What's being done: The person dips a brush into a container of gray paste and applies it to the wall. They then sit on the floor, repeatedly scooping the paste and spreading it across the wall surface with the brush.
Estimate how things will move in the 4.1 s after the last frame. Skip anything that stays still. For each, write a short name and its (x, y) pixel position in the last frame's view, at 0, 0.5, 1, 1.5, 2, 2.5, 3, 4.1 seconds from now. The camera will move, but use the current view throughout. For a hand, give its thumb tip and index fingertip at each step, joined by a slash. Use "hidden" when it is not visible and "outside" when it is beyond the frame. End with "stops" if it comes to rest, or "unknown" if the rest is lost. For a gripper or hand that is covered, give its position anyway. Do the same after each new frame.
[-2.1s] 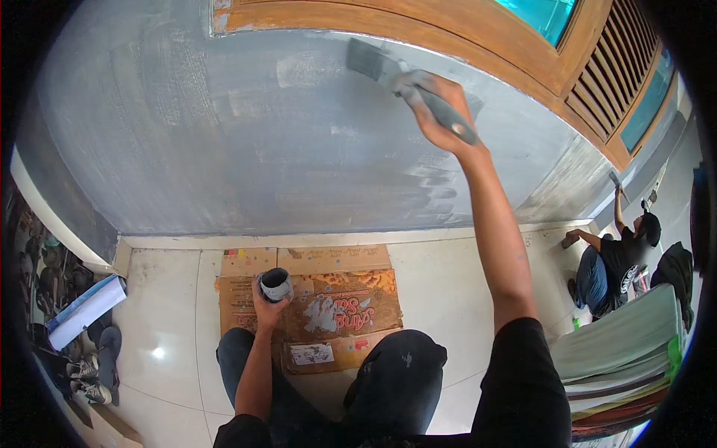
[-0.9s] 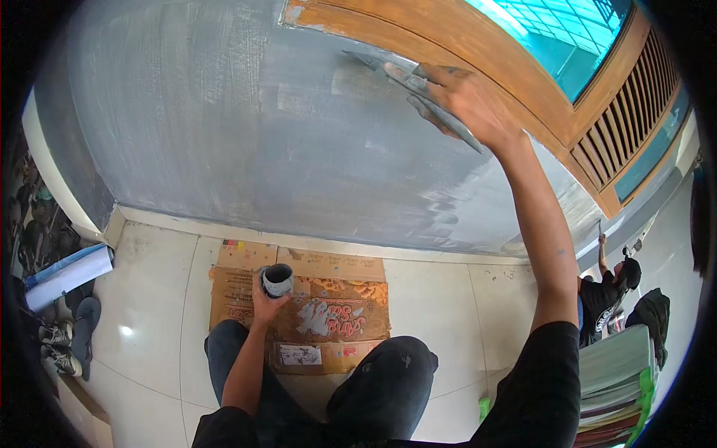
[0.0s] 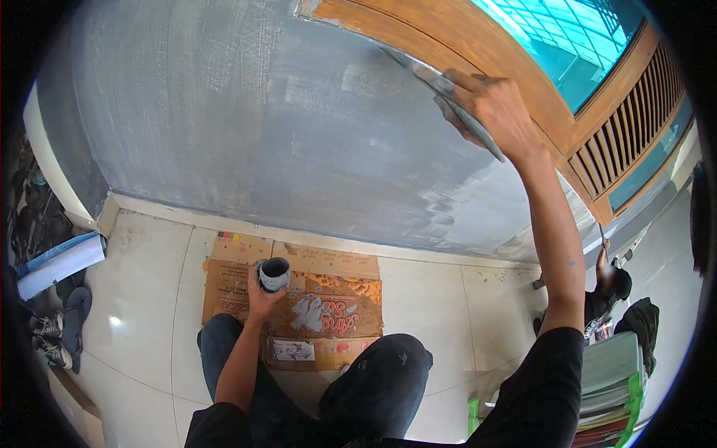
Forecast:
paint brush with gray handle: (441, 94) (439, 92) (418, 97) (328, 60) (484, 154) (400, 110) (352, 118) (400, 101)
right hand: (454, 108)/(461, 102) (452, 103)/(459, 94) (422, 107)/(422, 87) (325, 65)/(312, 43) (479, 151)/(475, 143) (401, 121)/(399, 110) (351, 131)/(347, 109) (399, 109)/(405, 91)

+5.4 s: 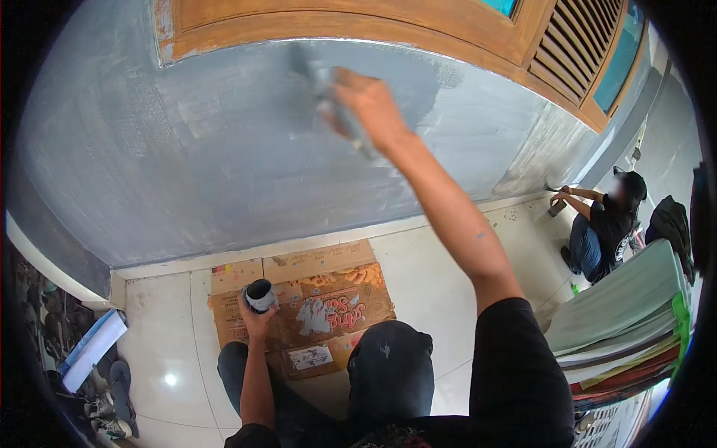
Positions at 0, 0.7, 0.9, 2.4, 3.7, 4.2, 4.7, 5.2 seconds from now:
paint brush with gray handle: (328, 97) (399, 141) (302, 176) (455, 175) (293, 279) (282, 293) (271, 293) (274, 290)
small container of gray paste: (260, 296) (263, 295) (262, 296) (257, 296) (277, 301) stops
left hand: (273, 305)/(251, 287) (276, 305)/(254, 286) (274, 305)/(253, 287) (270, 305)/(247, 286) (295, 314)/(262, 289) stops
right hand: (330, 103)/(323, 91) (404, 154)/(395, 137) (310, 187)/(301, 175) (445, 177)/(446, 171) (289, 266)/(290, 272) (276, 299)/(277, 292) (281, 294)/(267, 285) (284, 294)/(273, 286)

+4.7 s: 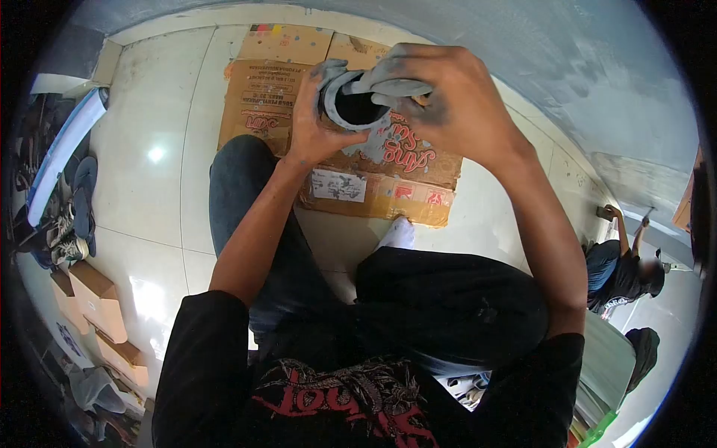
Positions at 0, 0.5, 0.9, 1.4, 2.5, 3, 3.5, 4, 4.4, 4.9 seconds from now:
paint brush with gray handle: (383, 86) (385, 83) (383, 79) (379, 78) (395, 68) (403, 54) (410, 54) (416, 59) (413, 84) (434, 105)
small container of gray paste: (352, 103) (355, 103) (355, 102) (353, 100) (357, 97) (353, 93) (350, 91) stops
right hand: (404, 98)/(384, 67) (402, 100)/(387, 74) (403, 105)/(386, 73) (393, 108)/(381, 76) (407, 88)/(400, 63) (423, 82)/(402, 38) (422, 91)/(403, 43) (433, 101)/(407, 48) (440, 103)/(417, 77) (477, 137)/(447, 92)

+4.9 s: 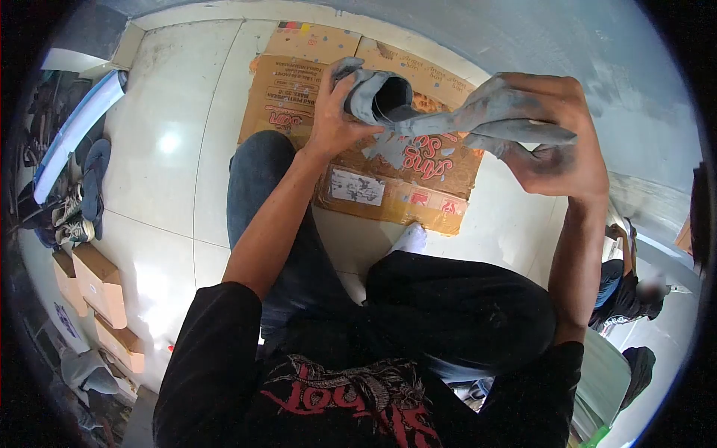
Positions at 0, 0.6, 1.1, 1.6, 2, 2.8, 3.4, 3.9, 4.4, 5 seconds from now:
paint brush with gray handle: (470, 121) (485, 117) (480, 30) hidden hidden hidden hidden hidden hidden hidden
small container of gray paste: (378, 99) (380, 101) (344, 72) (332, 68) stops
left hand: (381, 126)/(365, 73) (384, 129)/(366, 77) (368, 96)/(325, 56) (351, 91)/(311, 52) (349, 92)/(314, 54) (352, 93)/(316, 55) (354, 94)/(319, 54) (351, 96)/(316, 53) (348, 94)/(317, 54) (354, 95)/(322, 52)
right hand: (506, 153)/(484, 110) (516, 160)/(493, 116) (495, 45)/(497, 26) unknown

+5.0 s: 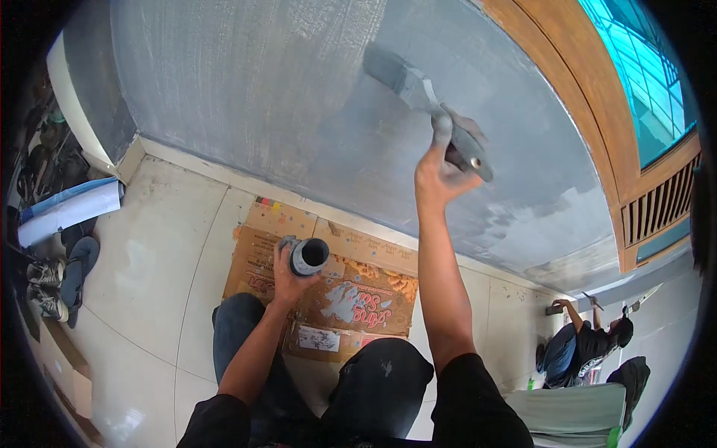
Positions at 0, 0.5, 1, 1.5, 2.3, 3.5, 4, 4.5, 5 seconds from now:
paint brush with gray handle: (430, 105) (494, 165) (539, 222) (528, 186) (580, 227) (572, 162) (542, 119) (566, 179) (454, 111)
right hand: (448, 122)/(458, 120) (506, 192)/(512, 194) (541, 232)/(544, 233) (530, 199)/(537, 199) (583, 233)/(584, 235) (582, 185)/(584, 185) (548, 130)/(552, 133) (571, 191)/(574, 192) (454, 136)/(488, 127)

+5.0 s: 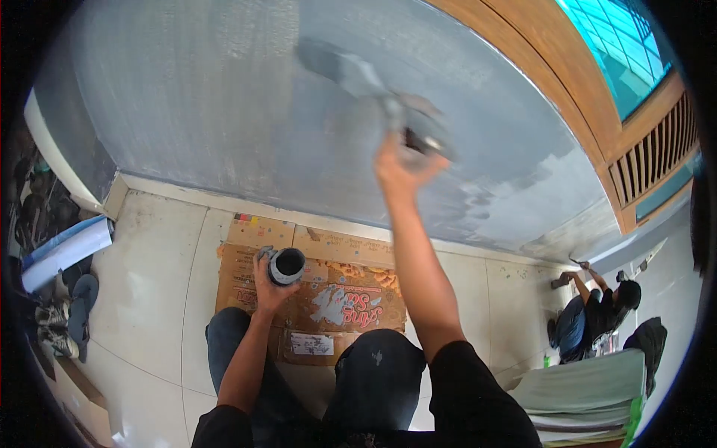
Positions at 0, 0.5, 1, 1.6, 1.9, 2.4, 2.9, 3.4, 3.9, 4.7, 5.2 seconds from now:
paint brush with gray handle: (379, 94) (531, 191) (457, 160) (435, 167) (495, 202) (492, 204) (548, 237) (520, 219) (478, 196) (518, 219) (378, 190)
right hand: (385, 120)/(419, 103) (542, 203)/(541, 200) (454, 182)/(468, 180) (422, 180)/(453, 165) (499, 214)/(503, 213) (500, 220)/(506, 220) (547, 244)/(549, 244) (519, 230)/(524, 228) (469, 206)/(482, 201) (514, 223)/(519, 223) (373, 213)/(383, 205)

